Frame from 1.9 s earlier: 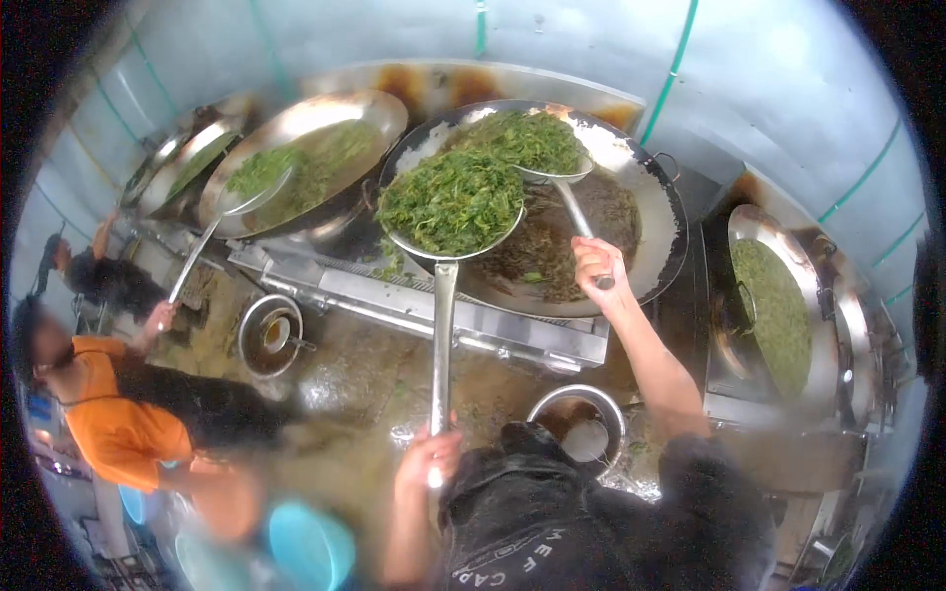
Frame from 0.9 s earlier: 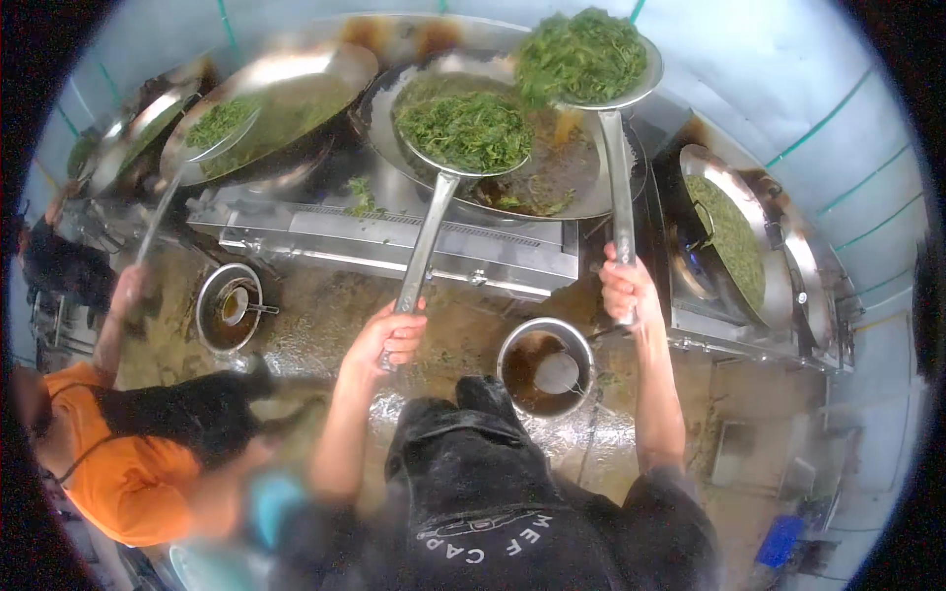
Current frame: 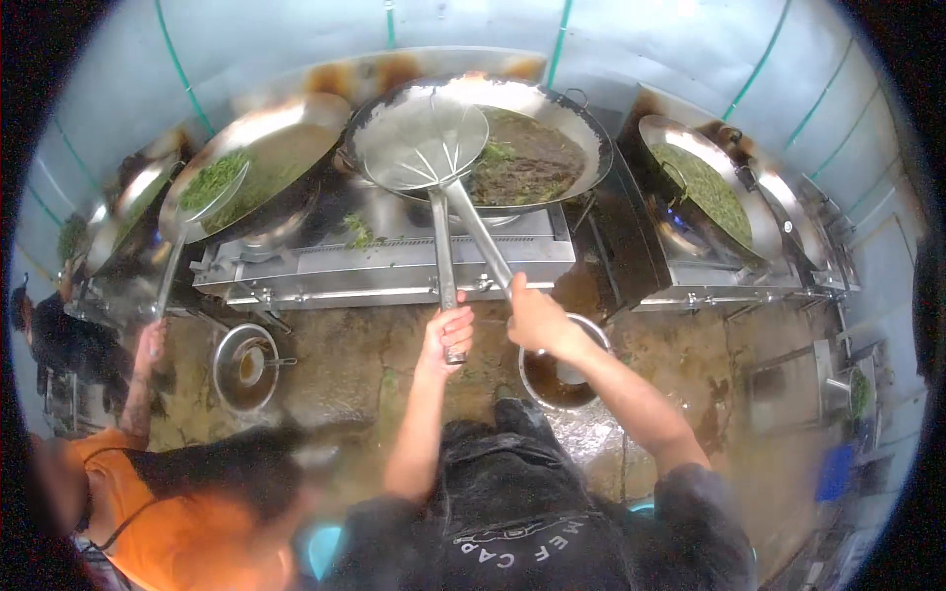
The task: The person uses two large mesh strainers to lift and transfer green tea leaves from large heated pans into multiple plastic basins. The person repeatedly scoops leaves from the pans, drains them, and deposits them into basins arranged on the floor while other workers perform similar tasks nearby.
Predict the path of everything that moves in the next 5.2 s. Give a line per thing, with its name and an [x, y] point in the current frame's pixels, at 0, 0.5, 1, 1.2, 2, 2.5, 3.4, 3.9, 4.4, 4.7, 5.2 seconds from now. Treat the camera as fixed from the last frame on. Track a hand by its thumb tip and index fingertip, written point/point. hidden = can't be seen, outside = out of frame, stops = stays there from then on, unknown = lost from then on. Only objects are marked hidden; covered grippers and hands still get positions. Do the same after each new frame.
large mesh strainer with long steel handle: [430, 152] [445, 94] [444, 132] [472, 100] [520, 149] [496, 108] [524, 89] [551, 79] [552, 61] [539, 86] [537, 89]
heap of green tea leaves: [430, 145] [418, 150] [409, 171] [429, 140] [422, 144] [419, 145] [424, 140] [432, 135] [420, 138] stops
left hand: [463, 307]/[464, 297] [461, 309]/[462, 296] [461, 313]/[462, 301] [460, 316]/[460, 303] [473, 348]/[467, 335] [462, 353]/[458, 336] [462, 335]/[460, 314] [459, 322]/[458, 306] [474, 312]/[469, 300] [481, 304]/[478, 291] [469, 322]/[464, 308]
right hand: [525, 315]/[528, 289] [535, 264]/[540, 240] [552, 276]/[555, 257] [584, 256]/[585, 243] [583, 191]/[577, 204] [531, 148]/[530, 150] [570, 142]/[565, 138] [596, 168]/[592, 163] [629, 167]/[621, 157] [643, 170]/[629, 164] [639, 186]/[627, 179]

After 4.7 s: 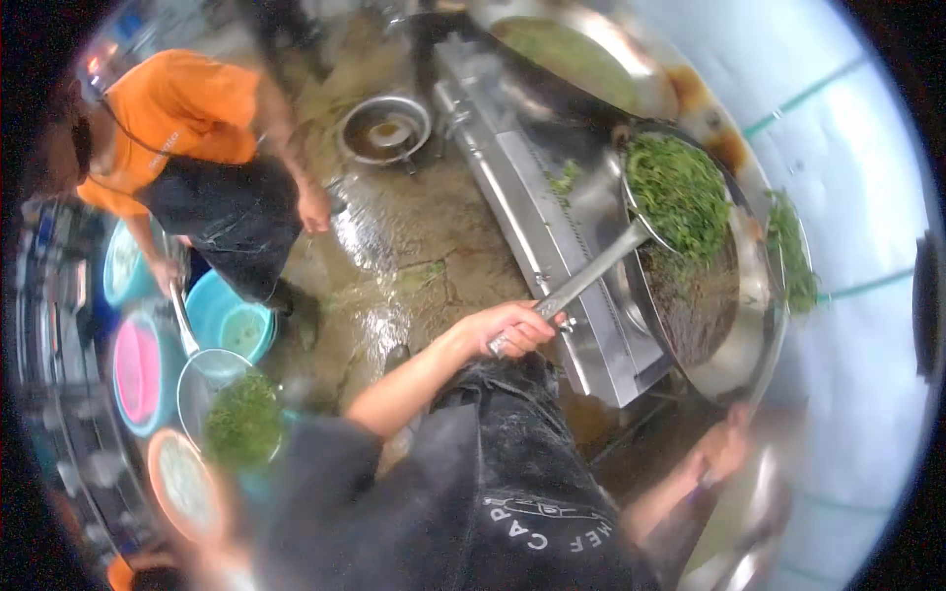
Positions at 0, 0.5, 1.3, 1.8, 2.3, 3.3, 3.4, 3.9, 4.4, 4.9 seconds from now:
large mesh strainer with long steel handle: [646, 226] [641, 217] [621, 203] [637, 220] [627, 217] [643, 219] [644, 217] [637, 219] stops
large mesh strainer with long steel handle: [783, 288] [780, 287] [812, 334] [806, 336] [826, 307] [687, 213] [686, 209] [691, 198] [789, 344] [723, 329]
heap of green tea leaves: [677, 194] [679, 188] [673, 190] [690, 208] [677, 201] [630, 149] [629, 146] [642, 176] [689, 195] [684, 194]
left hand: [547, 330]/[559, 321] [523, 325]/[535, 314] [474, 276]/[494, 277] [481, 290]/[507, 291] [479, 301]/[494, 292] [529, 310]/[539, 301] [528, 307]/[538, 299] [519, 315]/[534, 309] [501, 317]/[519, 306] [499, 325]/[508, 310]
right hand: [743, 435]/[744, 418] [726, 439]/[730, 423] [713, 410]/[723, 401] [700, 415]/[711, 405] [724, 438]/[734, 421] [577, 379]/[606, 377] [571, 376]/[603, 373] [594, 389]/[609, 382] [713, 449]/[705, 449] [697, 435]/[688, 435]

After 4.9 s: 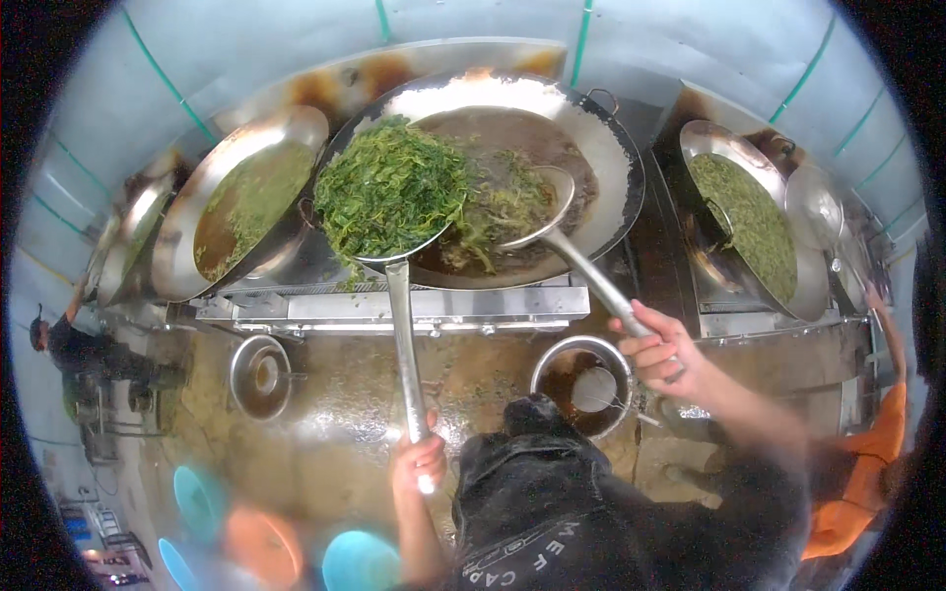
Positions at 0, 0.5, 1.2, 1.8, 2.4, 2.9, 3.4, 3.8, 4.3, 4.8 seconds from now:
large mesh strainer with long steel handle: [540, 219] [484, 142] [473, 100] [503, 98] [429, 156] [416, 182] [415, 162] [563, 142] [509, 195] [473, 127]
heap of green tea leaves: [390, 189] [393, 188] [389, 190] [391, 189] [371, 215] [353, 223] [366, 207] [390, 183] [392, 184] [384, 187]
left hand: [432, 440]/[426, 421] [431, 445]/[423, 427] [428, 438]/[423, 418] [413, 431]/[413, 411] [391, 426]/[393, 406] [401, 426]/[402, 408] [403, 422]/[404, 404] [408, 426]/[409, 407] [414, 438]/[412, 419] [408, 449]/[404, 431]
right hand: [638, 299]/[627, 320] [545, 187]/[533, 201] [543, 185]/[532, 183] [572, 247]/[562, 237] [538, 385]/[549, 355] [487, 412]/[506, 375] [507, 395]/[518, 352] [642, 301]/[637, 295] [590, 258]/[566, 279] [523, 179]/[509, 187]

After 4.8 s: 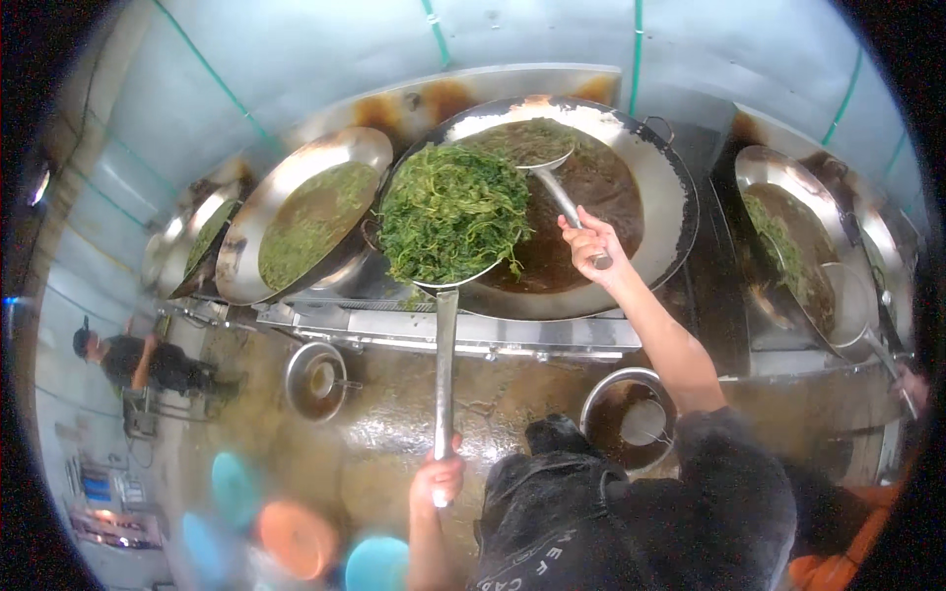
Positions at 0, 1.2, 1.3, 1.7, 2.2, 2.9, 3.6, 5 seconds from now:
large mesh strainer with long steel handle: [448, 285] [452, 282] [457, 279] [458, 274] [452, 280] [459, 273] [453, 279] [467, 364]
large mesh strainer with long steel handle: [537, 160] [550, 118] [551, 103] [535, 79] [491, 205] [574, 196] [541, 249] [523, 574]
heap of green tea leaves: [452, 213] [464, 211] [468, 207] [472, 209] [444, 240] [480, 200] [483, 210] [513, 484]
left hand: [453, 461]/[453, 444] [437, 455]/[442, 437] [438, 450]/[445, 431] [441, 437]/[444, 420] [426, 427]/[432, 410] [432, 424]/[438, 406] [411, 375]/[423, 368] [337, 395]/[359, 404]
right hand: [584, 212]/[570, 219] [600, 228]/[591, 221] [612, 213]/[602, 206] [610, 247]/[605, 231] [577, 417]/[593, 374] [605, 426]/[609, 394] [570, 436]/[562, 412] [358, 577]/[381, 566]

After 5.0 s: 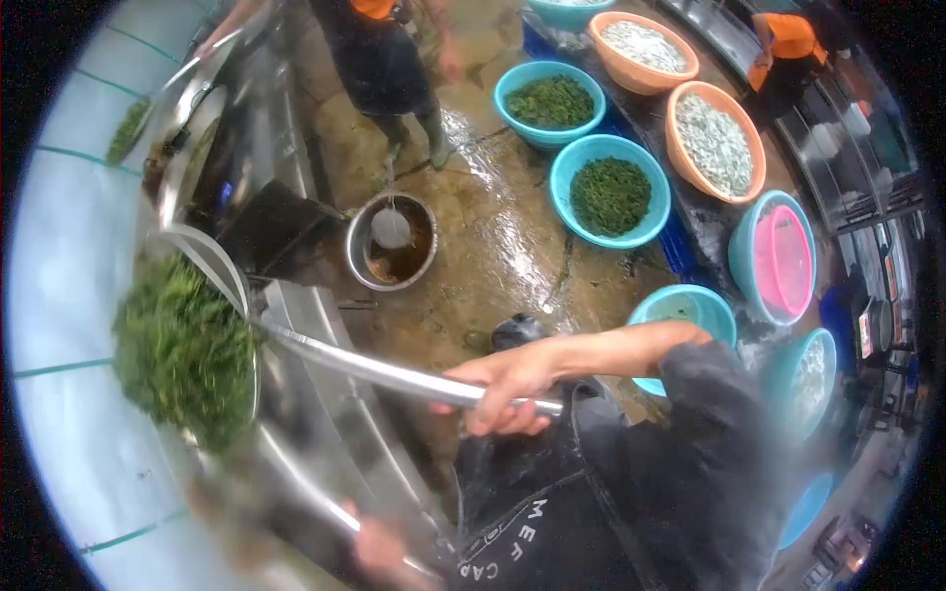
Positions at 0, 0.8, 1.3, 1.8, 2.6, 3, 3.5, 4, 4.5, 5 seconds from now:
large mesh strainer with long steel handle: [248, 417] [549, 249] [527, 151] [528, 91] [521, 32] [513, 40] [509, 40] [512, 22] [512, 32] [498, 29]
large mesh strainer with long steel handle: [234, 295] [663, 203] [604, 119] [583, 82] [580, 38] [583, 48] [584, 48] [586, 42] [549, 22] [549, 20]
heap of green tea leaves: [185, 352] [541, 172] [534, 155] [541, 122] [547, 114] [542, 118] [547, 126] stops
left hand: [355, 521]/[347, 498] [512, 375]/[521, 357] [494, 228]/[499, 220] [510, 102]/[511, 103] [515, 31]/[514, 31] [516, 48]/[515, 45] [506, 57]/[505, 54] [496, 41]/[492, 35] [488, 53]/[488, 57] [464, 48]/[462, 50]
right hand: [488, 437]/[451, 417] [703, 411]/[695, 387] [659, 235]/[650, 230] [604, 117]/[599, 120] [574, 60]/[578, 62] [561, 74]/[565, 79] [570, 78]/[573, 84] [579, 81]/[584, 89] [559, 42]/[554, 62] [555, 41]/[559, 64]

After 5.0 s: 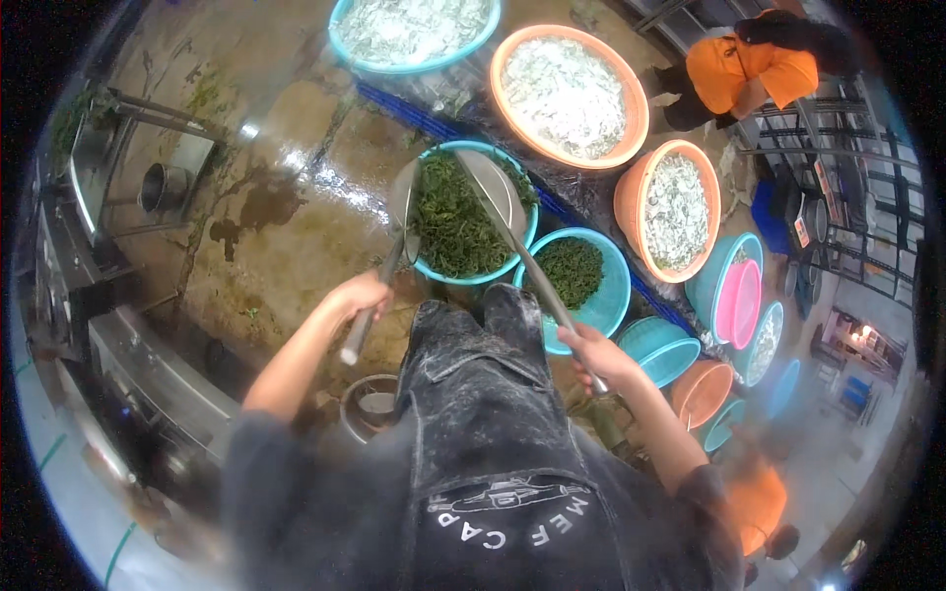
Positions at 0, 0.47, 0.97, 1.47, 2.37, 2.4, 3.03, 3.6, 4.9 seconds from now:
large mesh strainer with long steel handle: [404, 214] [406, 205] [447, 214] [484, 224] [537, 212] [534, 209] [613, 234] [643, 298] [639, 323]
large mesh strainer with long steel handle: [494, 201] [501, 218] [524, 200] [548, 245] [615, 279] [620, 280] [677, 357] [670, 414] [680, 530]
left hand: [391, 293]/[390, 298] [381, 296]/[383, 294] [377, 271]/[374, 278] [404, 241]/[402, 242] [450, 173]/[451, 169] [446, 172]/[446, 168] [520, 190]/[521, 186] [573, 286]/[574, 279] [611, 335]/[598, 335]
right hand: [559, 331]/[561, 336] [555, 338]/[561, 339] [515, 284]/[510, 292] [512, 314]/[505, 321] [536, 353]/[534, 348] [535, 359]/[533, 356] [590, 418]/[591, 410] [602, 448]/[608, 444] [646, 555]/[640, 545]

